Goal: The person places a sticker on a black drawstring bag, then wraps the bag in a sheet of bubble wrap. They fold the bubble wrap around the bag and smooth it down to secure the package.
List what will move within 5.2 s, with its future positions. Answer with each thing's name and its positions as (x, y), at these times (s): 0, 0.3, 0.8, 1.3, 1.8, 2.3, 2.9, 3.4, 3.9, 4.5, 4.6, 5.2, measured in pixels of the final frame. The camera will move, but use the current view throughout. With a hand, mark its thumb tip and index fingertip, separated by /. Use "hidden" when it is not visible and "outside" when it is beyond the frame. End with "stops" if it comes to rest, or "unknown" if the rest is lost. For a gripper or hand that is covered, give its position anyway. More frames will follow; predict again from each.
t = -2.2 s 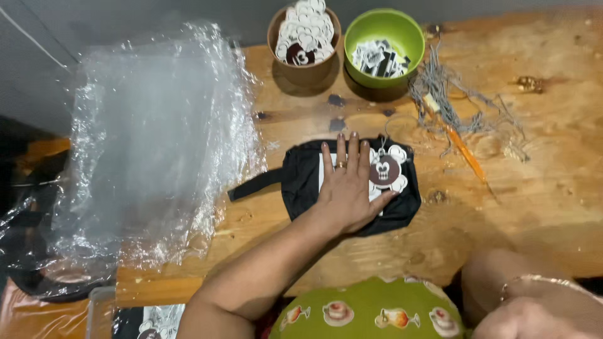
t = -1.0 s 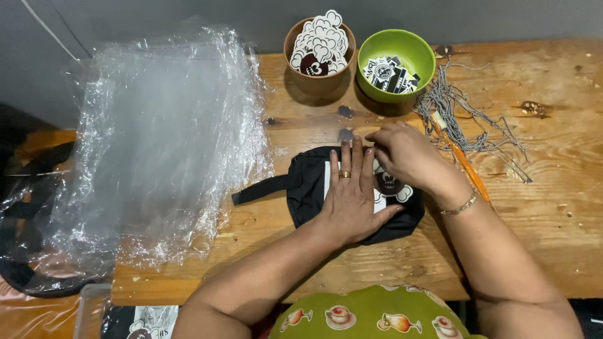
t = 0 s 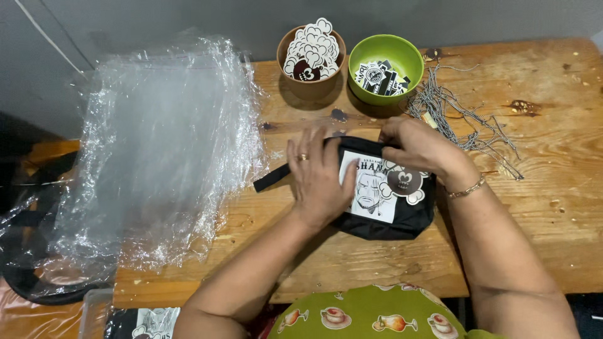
black pouch with printed patch and skull tag: (369, 188) (369, 189) (373, 193) (387, 194) (389, 196) (385, 194) (380, 197) (375, 195) (365, 198) (368, 198) (367, 196) (365, 192)
left hand: (358, 163)/(340, 140) (329, 148)/(313, 151) (338, 148)/(333, 139) (328, 175)/(335, 165) (320, 165)/(323, 168) (323, 166)/(328, 162) (330, 168)/(333, 147) (329, 156)/(333, 154) (342, 170)/(337, 160) (343, 165)/(340, 157) (340, 163)/(338, 155) (336, 158)/(335, 148)
right hand: (383, 153)/(380, 148) (383, 152)/(378, 149) (353, 161)/(354, 154) (370, 163)/(360, 154) (371, 165)/(361, 155) (369, 163)/(359, 152) (359, 168)/(348, 153) (352, 161)/(344, 147) (355, 175)/(346, 157) (360, 177)/(346, 156) (359, 177)/(346, 154) (355, 175)/(350, 148)

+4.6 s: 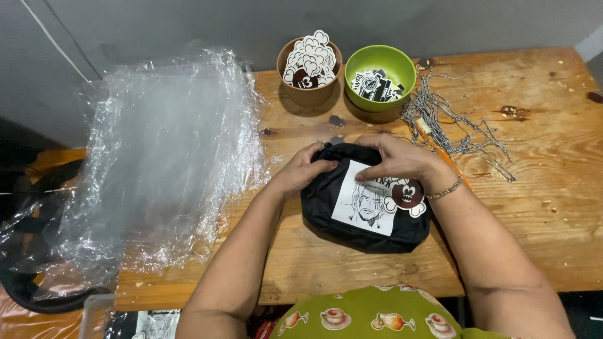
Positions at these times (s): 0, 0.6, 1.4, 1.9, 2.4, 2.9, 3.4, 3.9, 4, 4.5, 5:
black pouch with printed patch and skull tag: (366, 198) (364, 194) (363, 200) (358, 197) (349, 195) (345, 185) stops
left hand: (339, 165)/(337, 158) (336, 161)/(334, 152) (337, 163)/(320, 158) (323, 162)/(319, 137) (353, 171)/(344, 142) (349, 162)/(338, 133) (349, 162)/(356, 132) (364, 173)/(370, 143) (367, 176)/(371, 143) stops
right hand: (357, 179)/(345, 158) (354, 177)/(348, 152) (337, 175)/(350, 163) (331, 175)/(340, 159) (354, 176)/(352, 150) (365, 182)/(362, 155) (365, 181)/(360, 155) (375, 157)/(374, 144) (387, 127)/(383, 118) (368, 94)/(393, 95) (378, 72)/(386, 68)

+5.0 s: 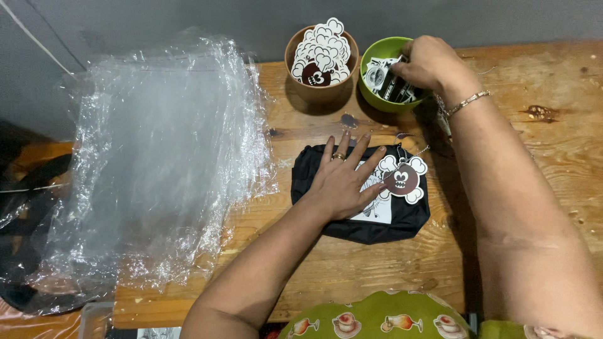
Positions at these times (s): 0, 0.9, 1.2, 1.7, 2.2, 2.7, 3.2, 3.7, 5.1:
small square logo sticker: hidden hidden hidden hidden hidden (397, 84) (417, 59) (412, 73) (347, 181)
round black globe sticker: hidden hidden (416, 31) (388, 75) (388, 79) (388, 74) (406, 64) (393, 68) (388, 88)
left hand: (386, 185)/(385, 148) (386, 185)/(384, 147) (386, 185)/(384, 147) (385, 184)/(382, 147) (384, 184)/(383, 146) (384, 184)/(383, 147) (383, 182)/(373, 142) (382, 182)/(372, 142) (341, 174)/(343, 169)
right hand: (394, 68)/(403, 62) (407, 64)/(412, 60) (434, 20)/(445, 19) (375, 74)/(393, 77) (393, 93)/(401, 74) (392, 84)/(404, 53) (419, 55)/(422, 59) (416, 65)/(410, 71) (360, 181)/(355, 169)

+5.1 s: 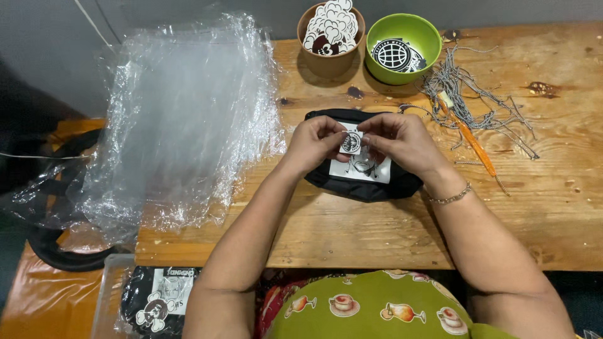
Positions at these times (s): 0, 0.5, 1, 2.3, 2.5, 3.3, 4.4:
black pouch with printed patch and skull tag: (363, 155) (363, 155) (363, 155) (365, 157) (365, 157) (368, 157) (382, 177)
small square logo sticker: (351, 142) (342, 160) (334, 172) (335, 174) (334, 172) (336, 173) (346, 178)
left hand: (345, 136)/(347, 132) (331, 156)/(326, 146) (327, 172)/(326, 158) (339, 163)/(322, 117) (331, 164)/(322, 116) (345, 165)/(323, 115) (295, 106)/(284, 87)
right hand: (363, 142)/(359, 131) (349, 152)/(340, 143) (335, 162)/(338, 163) (395, 120)/(395, 116) (394, 121)/(395, 118) (406, 113)/(412, 117) (395, 125)/(404, 127)

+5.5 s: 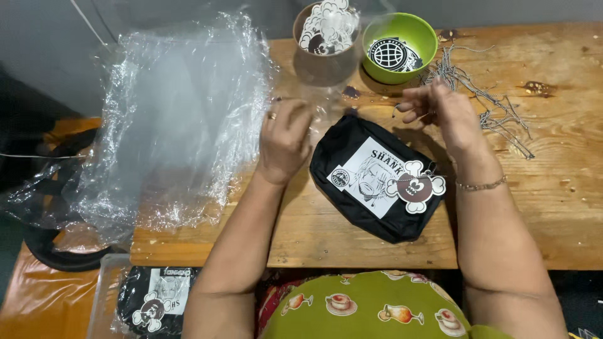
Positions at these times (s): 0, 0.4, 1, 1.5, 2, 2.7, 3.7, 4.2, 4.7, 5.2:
small square logo sticker: (340, 178) (340, 178) (340, 178) (340, 178) (340, 178) (340, 178) (349, 166) (351, 167) (343, 153) (341, 161)
clear plastic packaging bag: (332, 61) (375, 84) (348, 110) (347, 112) (338, 108) (314, 109) (320, 105) stops
left hand: (307, 116)/(311, 114) (334, 132)/(333, 137) (355, 153)/(347, 130) (335, 145)/(347, 145) (319, 137)/(335, 139) (294, 111)/(306, 122) (297, 112)/(307, 122) (299, 111)/(309, 123) (299, 114)/(308, 124) (302, 117)/(311, 128)
right hand: (440, 77)/(403, 96) (418, 97)/(416, 97) (356, 156)/(353, 151) (350, 154)/(346, 159) (369, 140)/(369, 143) (372, 155)/(382, 123) (389, 146)/(393, 121) (391, 159)/(396, 125) (388, 148)/(410, 112) (384, 149)/(394, 127)

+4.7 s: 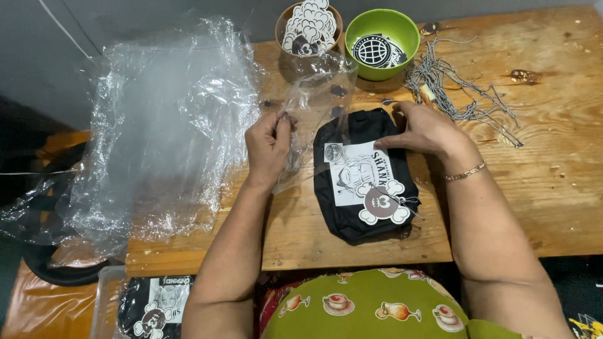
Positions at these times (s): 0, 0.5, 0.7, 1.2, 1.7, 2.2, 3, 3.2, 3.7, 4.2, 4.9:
black pouch with printed patch and skull tag: (364, 175) (367, 177) (372, 171) (389, 162) (430, 148) (414, 157) (392, 137) (388, 147) (369, 143) (358, 151) (362, 149)
small square logo sticker: (334, 153) (332, 161) (336, 158) (352, 146) (392, 131) (377, 140) (366, 109) (355, 126) (343, 125) (330, 125) (333, 126)
clear plastic packaging bag: (303, 108) (304, 108) (303, 108) (314, 105) (302, 121) (311, 125) (300, 137) (295, 140) (279, 138) (271, 142) (291, 148)
left hand: (285, 116)/(296, 126) (289, 120)/(299, 129) (288, 118)/(298, 129) (300, 121)/(307, 128) (344, 129)/(337, 114) (364, 137)/(353, 111) (361, 154)/(344, 106) (368, 152)/(342, 112) (370, 153)/(344, 112) (353, 114)/(325, 77) (316, 92)/(318, 80)
right hand: (377, 145)/(397, 108) (374, 146)/(383, 124) (374, 140)/(381, 122) (390, 129)/(399, 112) (447, 104)/(457, 94) (425, 112)/(427, 100) (412, 98)/(423, 89) (399, 108)/(410, 97) (382, 107)/(393, 97) (381, 125)/(383, 101) (386, 126)/(390, 99)

